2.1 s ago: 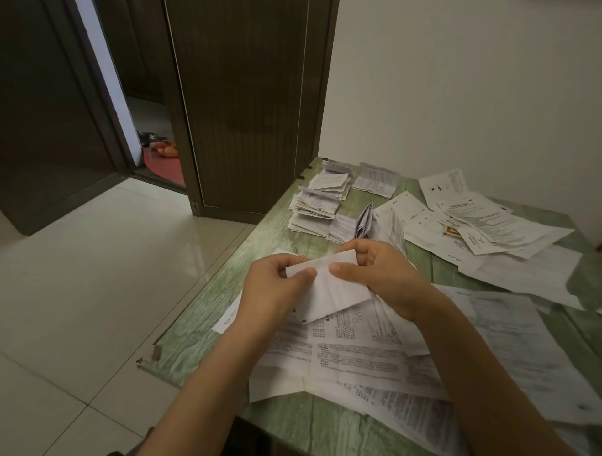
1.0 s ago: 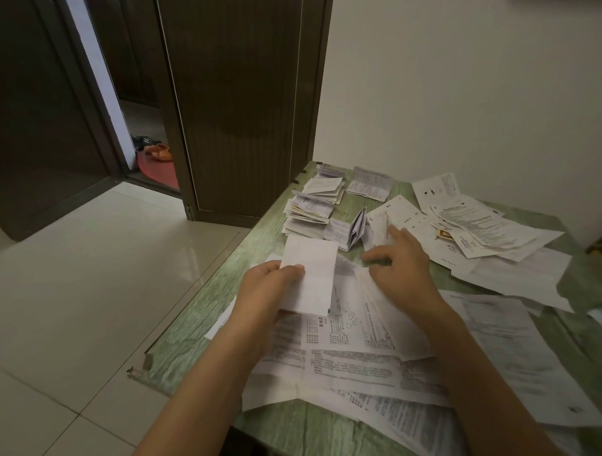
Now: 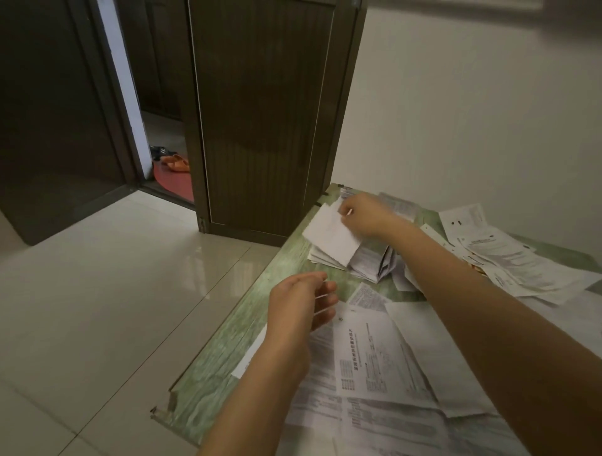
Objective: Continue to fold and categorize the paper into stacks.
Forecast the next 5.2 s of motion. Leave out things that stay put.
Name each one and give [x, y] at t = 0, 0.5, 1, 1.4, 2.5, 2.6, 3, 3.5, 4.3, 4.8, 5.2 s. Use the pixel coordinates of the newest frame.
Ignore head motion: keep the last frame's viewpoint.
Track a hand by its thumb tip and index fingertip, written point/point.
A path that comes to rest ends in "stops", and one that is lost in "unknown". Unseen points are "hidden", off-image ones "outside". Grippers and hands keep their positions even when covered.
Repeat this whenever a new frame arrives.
blank white folded paper: [332, 233] [327, 243] [345, 242] stops
small white leaflet with dense print: [374, 357] [374, 357] [374, 357] [367, 342] [364, 319] [367, 330] [373, 315] [377, 331] [370, 342] [367, 329] [407, 276]
left hand: [322, 274]/[332, 273] [323, 276]/[332, 270] [317, 287]/[326, 289] [318, 300]/[330, 302] [356, 295]/[372, 297] [358, 295]/[375, 304] [358, 306]/[372, 304] [367, 309]/[375, 326] [357, 304]/[366, 303] [342, 291]/[358, 300] [338, 280]/[352, 281]
right hand: [347, 216]/[340, 225] [344, 221]/[341, 219] [337, 353]/[332, 304] [362, 350]/[342, 319] [386, 310]/[397, 282] [381, 317]/[384, 296] [389, 315]/[382, 300] [396, 327]/[385, 330] [378, 322]/[375, 324] [383, 318]/[380, 325] [428, 290]/[423, 282]

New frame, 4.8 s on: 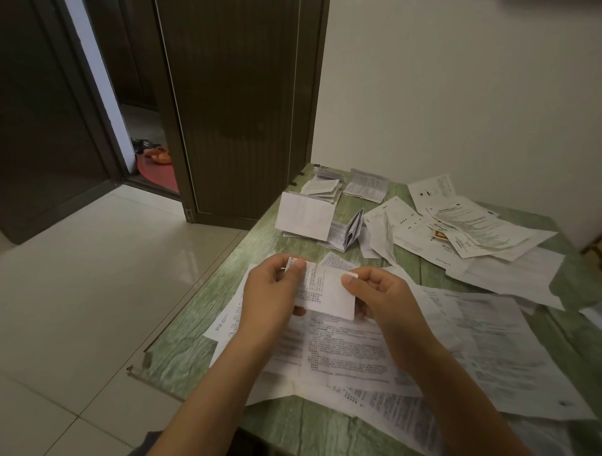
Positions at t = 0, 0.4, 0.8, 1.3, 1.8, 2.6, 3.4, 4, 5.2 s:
small white leaflet with dense print: [323, 288] [362, 239] [358, 211] [282, 244] [283, 237] stops
yellow red-bordered leaflet with white back: [431, 317] [431, 317] [431, 317] [431, 317] [392, 323] [328, 273] [307, 300] [297, 305] [300, 304]
left hand: [300, 255]/[314, 261] [295, 245]/[310, 245] [297, 252]/[311, 244] [245, 248]/[253, 236] [307, 289]/[283, 257] [319, 257]/[302, 246] [282, 252]/[299, 273] [298, 290]/[295, 280] [299, 298]/[297, 283]
right hand: [340, 278]/[337, 285] [382, 251]/[378, 244] [372, 223]/[375, 203] [296, 241]/[302, 230] [355, 281]/[373, 253] [370, 239]/[357, 236] [338, 282]/[326, 289] [308, 305]/[312, 278] [309, 305]/[312, 277]

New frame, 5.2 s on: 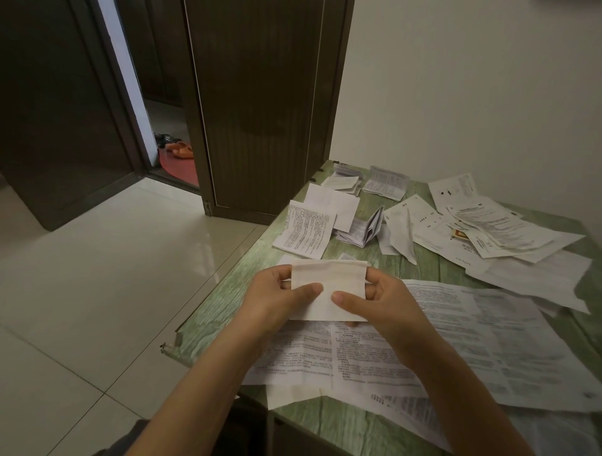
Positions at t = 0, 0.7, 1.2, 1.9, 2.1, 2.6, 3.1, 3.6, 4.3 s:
yellow red-bordered leaflet with white back: [328, 291] [353, 355] [359, 322] [336, 359] [334, 351] [281, 291] [328, 316] [335, 283] [319, 299]
left hand: [321, 288]/[318, 274] [341, 342]/[342, 335] [305, 327]/[316, 320] [337, 296]/[331, 301] [327, 283]/[324, 294] [258, 237]/[263, 249] [301, 252]/[306, 258] [316, 280]/[312, 291] [307, 282]/[314, 284]
right hand: [330, 295]/[334, 269] [333, 318]/[341, 316] [355, 290]/[361, 291] [325, 319]/[328, 318] [320, 308]/[324, 308] [343, 295]/[342, 299] [324, 284]/[331, 299] [349, 266]/[344, 264] [338, 285]/[317, 287]

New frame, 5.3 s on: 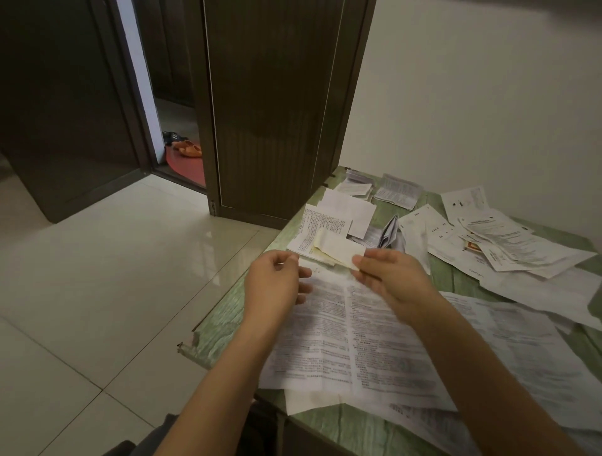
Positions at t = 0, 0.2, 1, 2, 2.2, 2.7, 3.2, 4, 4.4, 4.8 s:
yellow red-bordered leaflet with white back: [339, 248] [317, 245] [312, 241] stops
long white printed instruction sheet: [409, 350] [409, 350] [409, 350] [358, 262] [363, 253] [316, 307] [330, 323] [337, 331] [350, 322] [358, 318]
large white printed instruction sheet: [443, 431] [443, 431] [443, 431] [393, 322] outside stops
left hand: [293, 253]/[300, 250] [290, 257]/[300, 252] [284, 271]/[295, 269] [293, 275]/[305, 299] [297, 264]/[324, 303] [302, 279]/[310, 258] [293, 297]/[315, 261] [322, 315]/[343, 265] [304, 274]/[315, 254] [330, 303]/[339, 296]
right hand: [352, 261]/[359, 255] [329, 246]/[341, 241] [294, 408]/[308, 300] [356, 251]/[352, 254] [397, 251]/[368, 241] [416, 320]/[387, 362] [410, 318]/[385, 292] [389, 297]/[371, 292] [362, 322]/[356, 298] [375, 310]/[363, 293]

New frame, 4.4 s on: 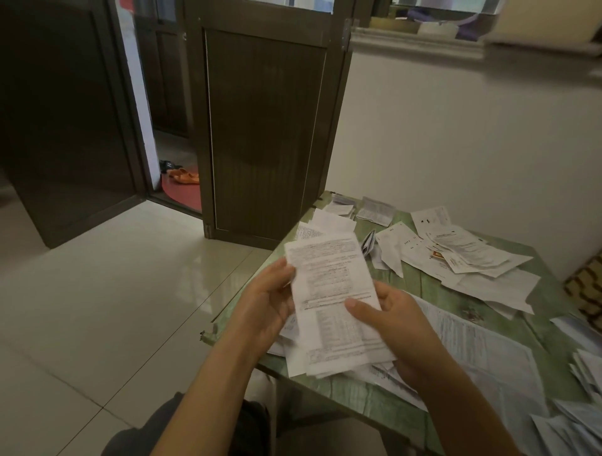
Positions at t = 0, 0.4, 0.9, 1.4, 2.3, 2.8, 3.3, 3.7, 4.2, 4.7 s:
long white printed instruction sheet: [337, 303] [343, 302] [347, 321] [334, 309] [328, 298] [327, 288] [421, 236] [380, 249] [385, 249] [386, 255]
left hand: [302, 267]/[310, 254] [322, 291]/[328, 287] [321, 282]/[335, 302] [320, 286]/[324, 287] [311, 282]/[323, 287] [312, 279]/[324, 280] [318, 256]/[327, 253] [327, 254]/[337, 248] [331, 257]/[341, 249] [329, 264]/[339, 259]
right hand: [345, 301]/[340, 285] [355, 294]/[346, 283] [366, 315]/[363, 320] [348, 305]/[345, 295] [340, 308]/[336, 315] [347, 301]/[345, 297] [430, 253]/[432, 247] [392, 267]/[389, 267] [401, 260]/[399, 255] [389, 276]/[394, 269]

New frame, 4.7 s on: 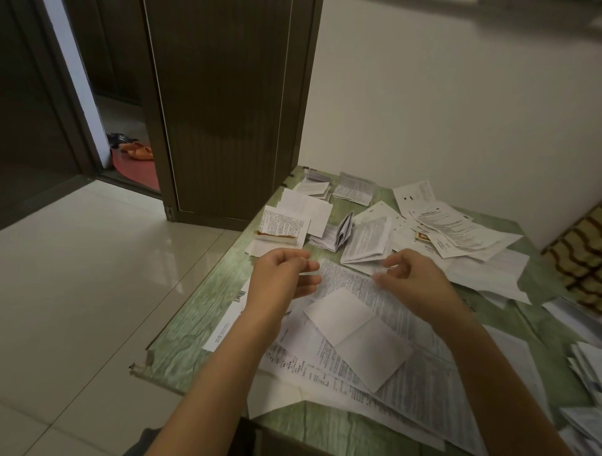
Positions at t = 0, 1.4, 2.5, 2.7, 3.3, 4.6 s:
small white leaflet with bold title and blank back: [357, 338] [337, 304] [333, 324] [336, 319] [340, 306] [387, 253]
left hand: [300, 261]/[312, 255] [311, 268]/[323, 282] [323, 293]/[332, 301] [311, 291]/[317, 301] [301, 283]/[312, 291] [327, 321]/[305, 274]
right hand: [373, 271]/[379, 261] [351, 297]/[350, 303] [337, 298]/[334, 301] [343, 294]/[341, 298] [365, 288]/[362, 291] [406, 273]/[400, 265]

